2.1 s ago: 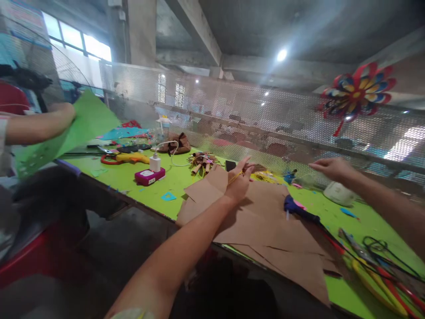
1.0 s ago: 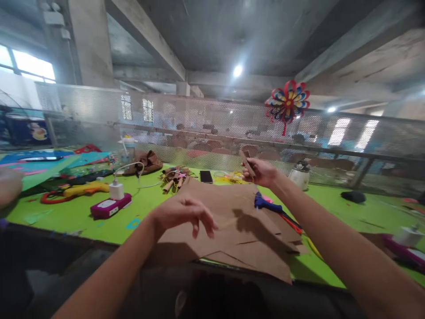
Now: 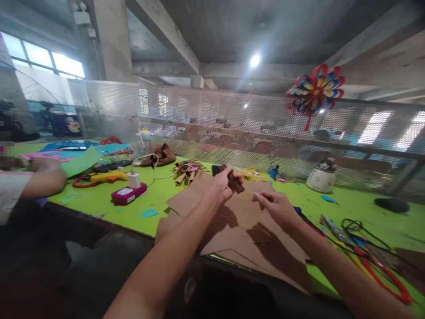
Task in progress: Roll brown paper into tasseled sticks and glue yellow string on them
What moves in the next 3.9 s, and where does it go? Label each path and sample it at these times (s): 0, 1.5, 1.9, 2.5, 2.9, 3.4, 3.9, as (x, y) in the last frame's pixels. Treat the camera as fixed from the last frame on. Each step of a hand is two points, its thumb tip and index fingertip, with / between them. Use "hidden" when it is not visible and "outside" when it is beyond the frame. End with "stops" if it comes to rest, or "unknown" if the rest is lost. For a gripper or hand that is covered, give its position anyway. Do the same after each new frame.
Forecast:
folded brown paper stick: hidden hidden hidden (244, 174) (245, 166) (251, 175) (277, 191)
yellow string: (244, 217) (244, 196) (242, 201) (260, 212) (255, 207) (265, 227) (288, 227)
right hand: (253, 196)/(252, 203) (280, 192)/(278, 199) (294, 186)/(292, 193) (257, 173)/(250, 184) (259, 171)/(246, 174) (260, 188)/(257, 192) (291, 198)/(298, 206)

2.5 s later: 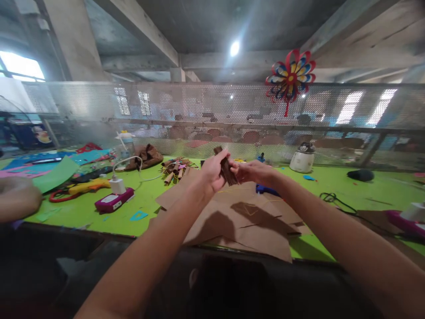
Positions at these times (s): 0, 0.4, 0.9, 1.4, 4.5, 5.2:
folded brown paper stick: (226, 167) (224, 159) (231, 167) (258, 179) (249, 184) (238, 193)
yellow string: (243, 200) (236, 197) (247, 213) (269, 210) (223, 198) (266, 239)
L-shaped brown paper sheet: (229, 211) (229, 211) (229, 211) (229, 211) (229, 211) (241, 232)
left hand: (226, 149)/(228, 155) (223, 140)/(227, 148) (211, 145)/(216, 150) (169, 165)/(173, 162) unknown
right hand: (238, 164)/(234, 176) (236, 162)/(227, 166) (240, 178)/(238, 183) (269, 183)/(277, 189) (259, 190)/(263, 199) (246, 202)/(243, 207)

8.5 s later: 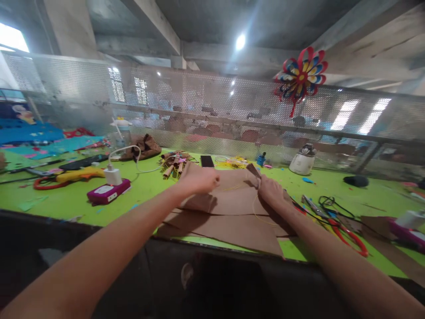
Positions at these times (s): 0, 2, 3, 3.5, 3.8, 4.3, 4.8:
folded brown paper stick: (255, 173) (230, 178) (221, 194) (231, 192) (231, 194) (233, 198) (234, 198)
yellow string: (249, 184) (216, 193) (226, 186) (232, 192) (236, 195) (248, 195) (250, 199)
L-shaped brown paper sheet: (229, 197) (236, 210) stops
left hand: (214, 182)/(213, 185) (203, 171)/(203, 174) (223, 167)/(226, 165) (235, 199)/(236, 197) (230, 198)/(229, 200) (232, 198)/(232, 199) (234, 199)/(233, 201)
right hand: (259, 180)/(261, 180) (237, 185)/(233, 191) (230, 199)/(224, 200) (232, 199)/(227, 196) (239, 201)/(233, 199) (285, 185)/(285, 190) unknown

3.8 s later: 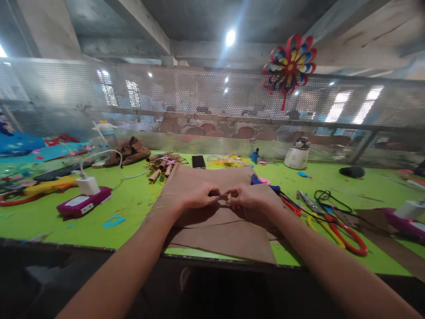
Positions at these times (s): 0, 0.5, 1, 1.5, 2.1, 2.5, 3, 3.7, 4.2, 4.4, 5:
folded brown paper stick: (220, 198) (222, 201) (222, 202) (224, 203) (226, 202) (223, 203) (224, 204) (229, 205) (229, 201) (229, 202) (231, 205)
yellow string: (224, 198) (238, 197) (239, 201) (228, 202) (229, 202) (237, 204) (240, 204) (242, 210) (241, 204) (246, 200) (244, 210)
left hand: (217, 201)/(218, 203) (220, 202)/(221, 203) (221, 203)/(222, 205) (224, 203)/(221, 205) (226, 203)/(222, 204) (225, 204)/(222, 204) (225, 205)/(222, 206) (229, 207)/(228, 209) (228, 204)/(229, 204) (226, 204)/(228, 205) (229, 206)/(230, 207)
right hand: (228, 204)/(223, 202) (275, 184)/(277, 189) unknown

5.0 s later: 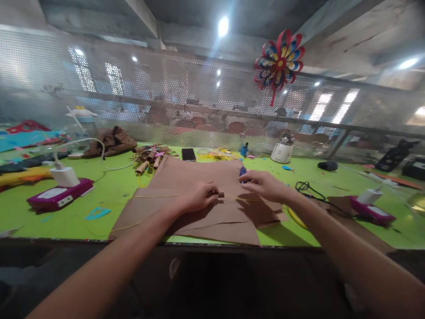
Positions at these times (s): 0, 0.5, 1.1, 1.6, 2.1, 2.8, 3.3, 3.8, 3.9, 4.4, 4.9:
yellow string: (232, 199) (219, 198) (218, 197) (220, 196) (219, 197) (228, 200) stops
right hand: (245, 185)/(239, 182) (224, 197)/(222, 200) (222, 196)/(220, 199) (220, 197)/(216, 197) (221, 197)/(219, 189) (249, 182)/(246, 185) (257, 182)/(256, 189) (244, 197)/(243, 202) (243, 197)/(243, 202) (246, 180)/(247, 185) (227, 181)/(226, 181)

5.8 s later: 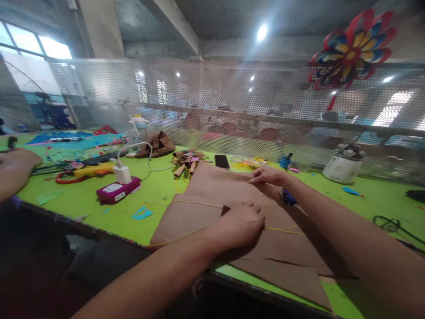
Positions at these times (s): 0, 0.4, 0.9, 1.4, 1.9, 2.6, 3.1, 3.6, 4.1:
folded brown paper stick: (228, 212) (229, 211) (220, 206) hidden hidden hidden hidden hidden hidden
yellow string: (272, 229) (273, 227) (266, 218) (262, 214) (259, 214) (272, 224) hidden hidden hidden
rectangular brown paper sheet: (232, 187) (236, 176) (245, 178) (250, 176) (264, 152) (280, 161) (282, 190) (321, 270) (305, 272)
left hand: (265, 226)/(260, 225) (265, 227)/(261, 227) (255, 213)/(250, 211) (251, 206)/(244, 204) (246, 206)/(242, 204) (240, 203)/(244, 194) (224, 161)/(233, 169) (235, 207)/(237, 197) (234, 216)/(237, 202)
right hand: (250, 182)/(256, 184) (254, 171)/(259, 174) (259, 167)/(260, 169) (259, 160)/(260, 163) (291, 136)/(292, 139) (322, 167)/(322, 168) (321, 181)/(318, 178) (400, 278)/(362, 246) (376, 290)/(350, 260)

